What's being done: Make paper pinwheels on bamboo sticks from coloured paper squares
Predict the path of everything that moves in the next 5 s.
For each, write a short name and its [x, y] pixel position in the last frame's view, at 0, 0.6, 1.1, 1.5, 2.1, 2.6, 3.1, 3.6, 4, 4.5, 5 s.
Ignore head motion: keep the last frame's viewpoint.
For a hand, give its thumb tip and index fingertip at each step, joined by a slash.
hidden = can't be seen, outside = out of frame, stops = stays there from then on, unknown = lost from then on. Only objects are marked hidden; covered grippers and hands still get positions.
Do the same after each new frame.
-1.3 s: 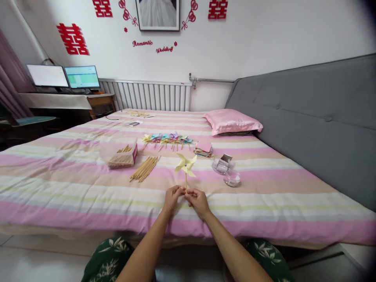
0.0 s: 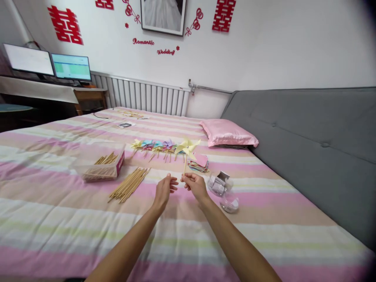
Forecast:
yellow paper pinwheel on a bamboo stick: [187, 149] [185, 152] [175, 153] [169, 157] [169, 158] [168, 158] [164, 160] [162, 162] stops
left hand: [170, 174]/[177, 180] [172, 168]/[175, 169] [171, 166]/[171, 165] [169, 165]/[165, 159] [168, 164]/[165, 159] [168, 165]/[166, 160] [160, 160]/[156, 158] [163, 161]/[162, 161] stops
right hand: [182, 176]/[182, 177] [178, 170]/[178, 171] [174, 175]/[173, 176] [171, 178]/[170, 179] [171, 179]/[170, 179] [171, 179]/[170, 180] [169, 181]/[169, 182] [169, 183]/[168, 184] [169, 184]/[168, 185] stops

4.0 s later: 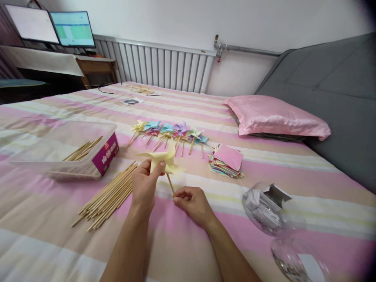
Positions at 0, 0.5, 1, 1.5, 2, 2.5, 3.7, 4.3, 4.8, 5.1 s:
yellow paper pinwheel on a bamboo stick: [164, 161] [163, 162] [164, 162] [164, 161] [174, 154] [164, 160] [184, 149] [194, 146] [190, 145] [183, 142]
left hand: [166, 163]/[164, 161] [164, 164]/[163, 165] [166, 164]/[165, 166] [165, 163]/[164, 163] [171, 165]/[167, 158] [161, 164]/[160, 156] [170, 165]/[169, 163] [182, 176]/[183, 175] [186, 180]/[187, 181] [183, 176]/[183, 179]
right hand: [174, 200]/[173, 200] [173, 201]/[173, 203] [174, 202]/[173, 203] [174, 202]/[173, 202] [176, 195]/[177, 195] [173, 200]/[173, 200] [178, 188]/[179, 188] [183, 182]/[183, 182] [182, 182]/[181, 184] [189, 179]/[192, 176]

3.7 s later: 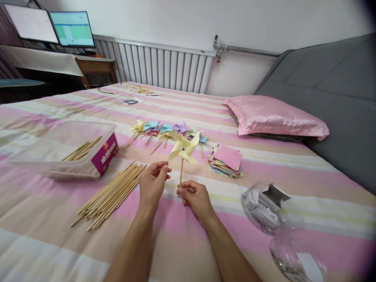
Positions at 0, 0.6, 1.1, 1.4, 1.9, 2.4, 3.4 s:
yellow paper pinwheel on a bamboo stick: [183, 149] [193, 146] [189, 145] [183, 142] [199, 152] [207, 157] [189, 142]
left hand: [169, 165]/[169, 163] [181, 176]/[182, 174] [185, 180]/[186, 180] [183, 176]/[183, 179] [188, 185]/[189, 191] [191, 190]/[193, 196] [184, 181]/[185, 178]
right hand: [177, 188]/[178, 188] [182, 182]/[182, 182] [182, 182]/[180, 183] [188, 179]/[191, 176] [202, 173]/[205, 165] [205, 171]/[205, 165] [186, 181]/[183, 179]

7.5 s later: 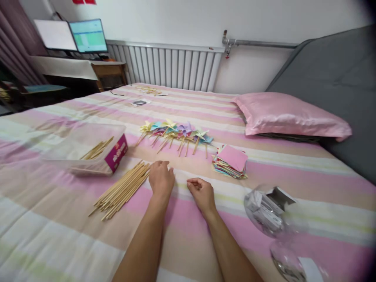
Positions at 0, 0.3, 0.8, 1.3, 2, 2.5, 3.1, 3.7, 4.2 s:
left hand: [170, 168]/[168, 163] [176, 167]/[174, 162] [178, 167]/[175, 163] stops
right hand: [189, 183]/[186, 182] [208, 173]/[208, 166] [234, 166]/[236, 157] [237, 165]/[234, 159] [232, 167]/[230, 165] stops

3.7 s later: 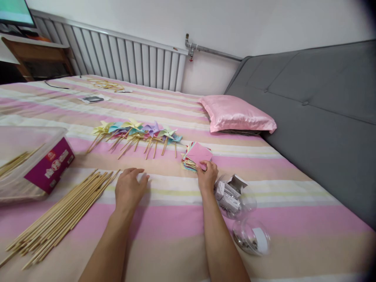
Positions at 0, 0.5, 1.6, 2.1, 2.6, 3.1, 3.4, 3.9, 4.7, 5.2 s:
pink paper square: [199, 154] [199, 154] [199, 154] [199, 154] [200, 153] [200, 152] [200, 152] [200, 152] [199, 157] [169, 173]
left hand: [146, 175]/[143, 171] [146, 175]/[143, 171] [146, 175]/[144, 171] [146, 175]/[143, 171] [146, 175]/[143, 171] [146, 175]/[143, 171] [147, 175]/[143, 171] [147, 176]/[144, 171] [147, 176]/[145, 172] [145, 163]/[165, 171]
right hand: [199, 165]/[200, 163] [199, 165]/[200, 163] [201, 163]/[200, 162] [204, 166]/[201, 161] [207, 169]/[204, 160] [205, 168]/[202, 160] [203, 167]/[203, 160] [206, 164]/[203, 163] [212, 158]/[209, 158] [185, 167]/[184, 169]

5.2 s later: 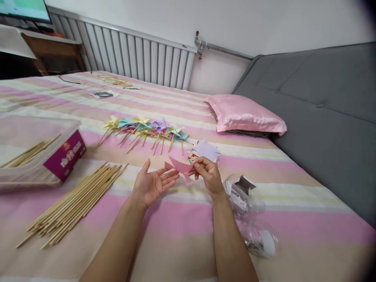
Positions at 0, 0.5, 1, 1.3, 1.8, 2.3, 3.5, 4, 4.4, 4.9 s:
pink paper square: [181, 167] [169, 196] [168, 191] [147, 231] [138, 253] outside outside outside outside outside
left hand: [154, 157]/[172, 167] [173, 179]/[170, 173] [168, 186]/[167, 178] [145, 230]/[142, 214] unknown
right hand: [194, 163]/[193, 165] [182, 188]/[178, 180] [188, 194]/[190, 180] outside outside outside/[209, 234] outside/[204, 280] outside outside outside

